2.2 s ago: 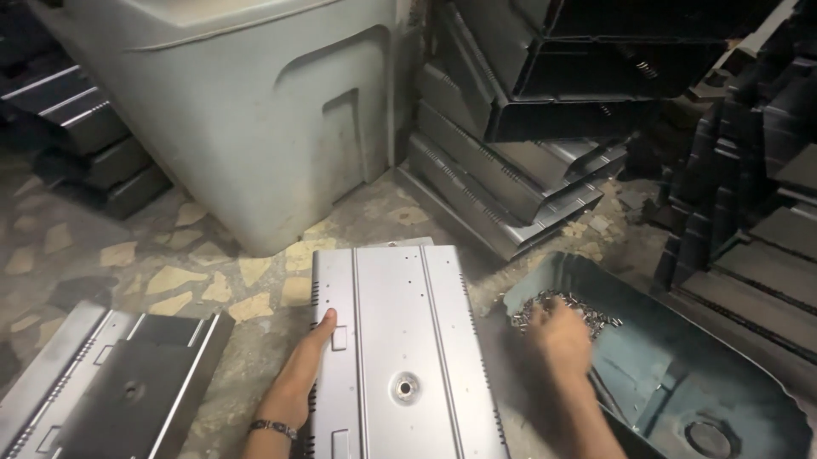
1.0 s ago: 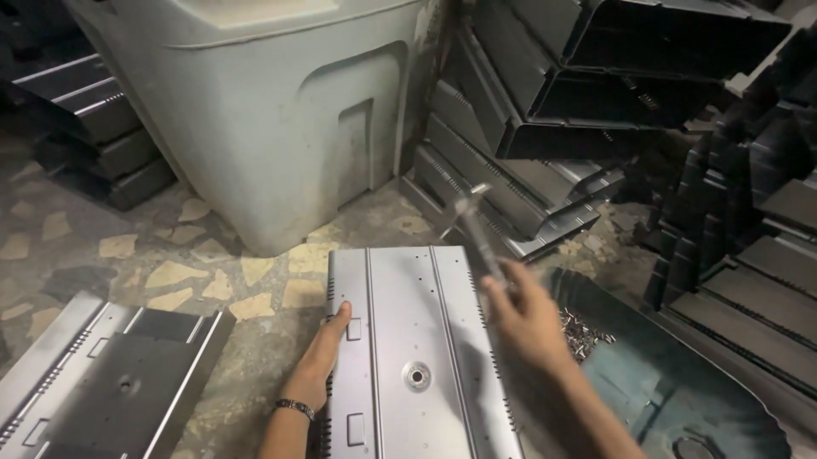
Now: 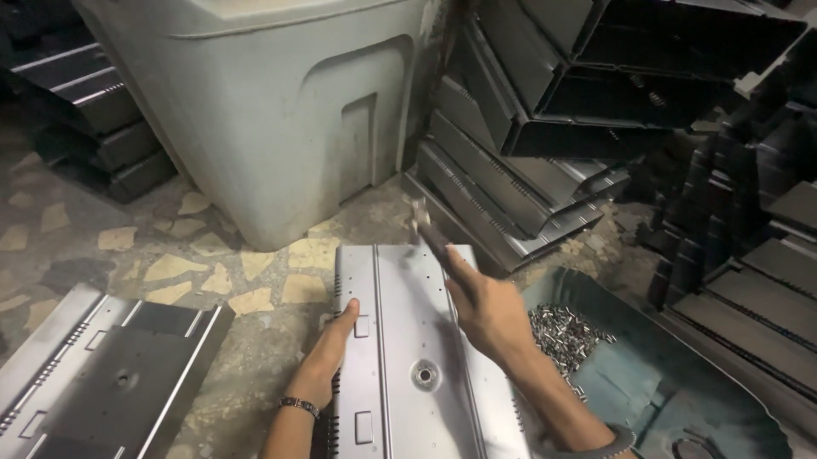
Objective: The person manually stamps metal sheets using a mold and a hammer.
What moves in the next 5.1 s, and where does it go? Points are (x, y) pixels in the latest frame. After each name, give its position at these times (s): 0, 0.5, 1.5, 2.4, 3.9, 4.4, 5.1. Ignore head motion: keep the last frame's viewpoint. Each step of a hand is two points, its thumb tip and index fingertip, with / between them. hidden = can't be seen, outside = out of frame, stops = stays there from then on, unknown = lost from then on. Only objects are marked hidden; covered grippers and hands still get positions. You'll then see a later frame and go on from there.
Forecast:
hammer with dark handle: (442, 252) (456, 260) (449, 266) (453, 269) (529, 267) (573, 337) (580, 351)
left hand: (356, 303)/(349, 320) (353, 303)/(349, 320) (350, 304)/(348, 321) (354, 305)/(347, 323) (354, 300)/(354, 317) (357, 303)/(351, 317) (376, 308)/(336, 324)
right hand: (449, 286)/(454, 244) (462, 292)/(471, 252) (457, 291)/(464, 250) (459, 297)/(465, 257) (516, 293)/(533, 263) (579, 357)/(583, 345) (515, 330)/(521, 358)

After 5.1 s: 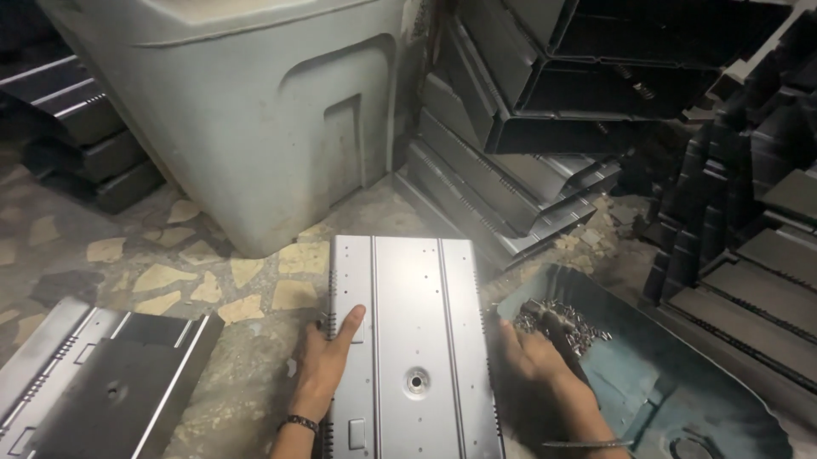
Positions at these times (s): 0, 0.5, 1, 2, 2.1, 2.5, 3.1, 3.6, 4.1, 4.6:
silver vented metal sheet panel: (412, 349) (429, 353) (340, 412) (317, 389) (319, 390) (327, 402) (397, 356) (398, 339) (395, 348) (396, 346)
left hand: (361, 310)/(324, 328) (377, 336)/(322, 313) (282, 399)/(332, 276) (319, 389)/(347, 292) (321, 389)/(350, 293) (277, 401)/(347, 285) (285, 301)/(297, 298) (321, 293)/(336, 305) (341, 314)/(340, 343) (342, 311)/(330, 340)
right hand: (508, 325)/(516, 353) (536, 334)/(537, 326) (472, 288)/(468, 283) (405, 289)/(403, 285) (405, 284)/(402, 272) (555, 321)/(509, 321) (535, 340)/(505, 330) (458, 314)/(458, 317) (456, 320)/(464, 327) (457, 320)/(468, 330)

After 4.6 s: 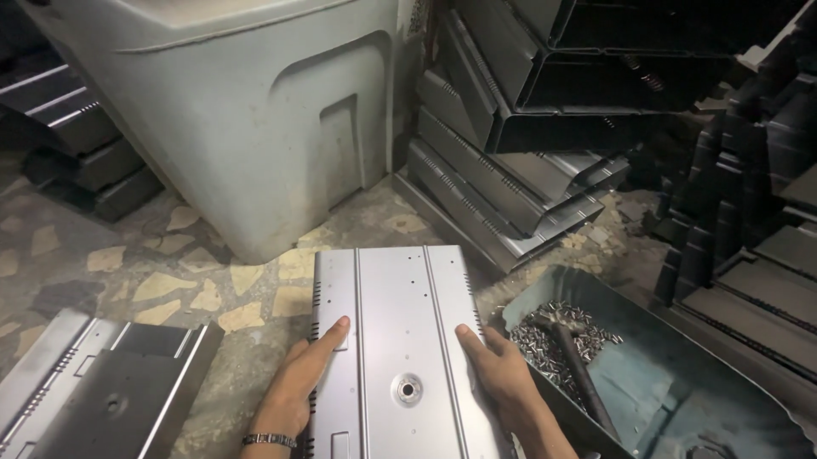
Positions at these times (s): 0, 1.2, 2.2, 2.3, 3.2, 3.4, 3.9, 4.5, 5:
silver vented metal sheet panel: (401, 357) (402, 349) (400, 342) (400, 341) (412, 350) (397, 340) (401, 351) stops
left hand: (345, 322)/(334, 351) (338, 317)/(326, 340) (315, 317)/(325, 313) (318, 305)/(322, 328) (305, 338)/(317, 300) (324, 309)/(325, 316) (332, 313)/(321, 346) stops
right hand: (462, 330)/(475, 340) (459, 336)/(469, 330) (461, 331)/(469, 314) (457, 333)/(469, 317) (486, 359)/(498, 299) (454, 326)/(476, 304) (447, 327)/(468, 322) stops

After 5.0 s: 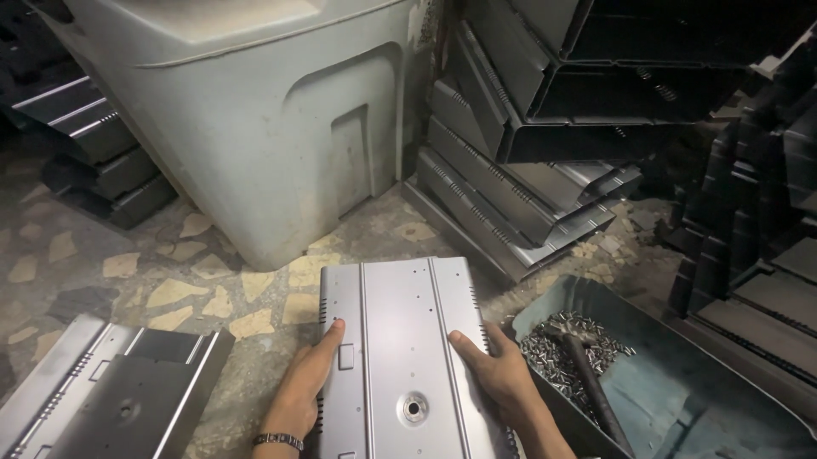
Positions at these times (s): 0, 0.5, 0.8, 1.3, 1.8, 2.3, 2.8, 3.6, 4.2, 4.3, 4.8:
hammer with dark handle: (585, 370) (585, 370) (585, 370) (594, 375) (585, 330) (433, 316) (430, 313) (530, 163) (554, 287) (572, 301) (586, 363)
left hand: (340, 325)/(333, 355) (342, 324)/(331, 354) (341, 334)/(345, 351) (342, 330)/(341, 348) (344, 329)/(342, 341) (346, 330)/(350, 343) (348, 330)/(343, 345) (346, 330)/(351, 342) (348, 331)/(351, 341) (349, 330)/(349, 341) (366, 332)/(336, 346)
right hand: (456, 338)/(478, 332) (459, 338)/(477, 333) (461, 329)/(473, 332) (560, 340)/(574, 338) (575, 301)/(567, 313) (454, 331)/(460, 319) (451, 332)/(458, 298) (503, 265)/(543, 198) (555, 312)/(572, 287) (572, 319)/(589, 291) (579, 375)/(591, 341)

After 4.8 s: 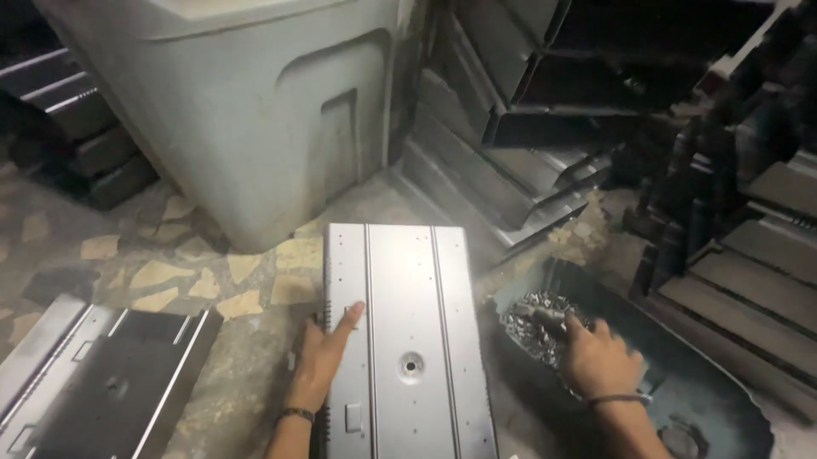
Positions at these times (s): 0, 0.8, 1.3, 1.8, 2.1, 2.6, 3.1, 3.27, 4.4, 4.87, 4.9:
silver vented metal sheet panel: (406, 340) (494, 330) (442, 229) (417, 309) (406, 317) (401, 310) (409, 311) (411, 303) (395, 263) stops
hammer with dark handle: (562, 329) (543, 346) stops
left hand: (358, 305)/(327, 322) (501, 374)/(387, 308) (416, 337)/(212, 245) (348, 310)/(353, 309) (347, 319)/(350, 321) (339, 319)/(344, 333) (357, 329)/(359, 337) (357, 322)/(369, 331) (330, 305)/(319, 327) stops
right hand: (555, 344)/(566, 314) (491, 324)/(410, 315) (634, 346)/(594, 230) (496, 307)/(475, 326) (467, 328)/(458, 346) (506, 294)/(511, 304) (517, 326)/(523, 331) (522, 338)/(519, 338) (489, 319)/(502, 331) (509, 332)/(509, 332) (512, 334)/(510, 334)

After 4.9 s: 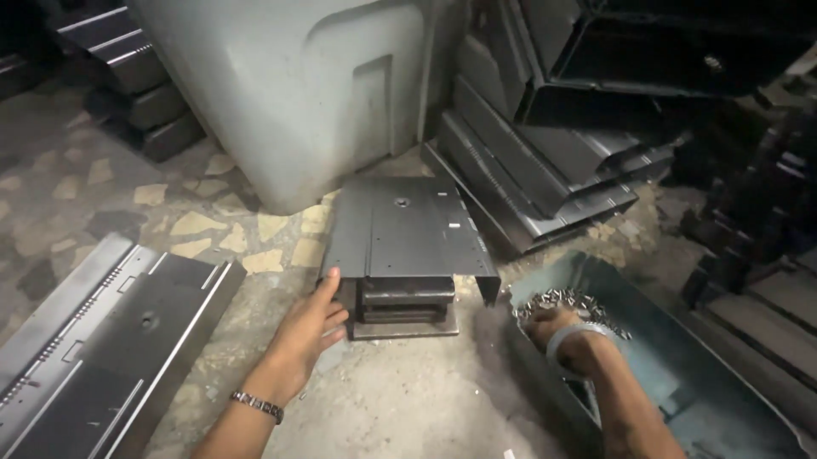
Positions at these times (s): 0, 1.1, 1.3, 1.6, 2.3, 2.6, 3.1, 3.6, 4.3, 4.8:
silver vented metal sheet panel: (406, 233) (390, 214) (389, 210) (390, 209) (393, 225) (393, 224) (394, 205) (392, 203) (387, 223) (391, 233)
left hand: (332, 271)/(326, 291) (347, 238)/(305, 217) (348, 236)/(308, 218) (350, 236)/(309, 220) (318, 240)/(338, 248) (320, 240)/(334, 245) (304, 219)/(319, 215) (305, 219)/(324, 215) (312, 232)/(327, 236) (336, 260)/(343, 266)
right hand: (527, 325)/(526, 325) (377, 277)/(383, 268) (384, 265)/(392, 253) (383, 267)/(385, 251) (491, 255)/(496, 265) (438, 290)/(441, 297) (371, 267)/(388, 264) (373, 253)/(385, 246) (481, 253)/(484, 263) (468, 253)/(460, 273)

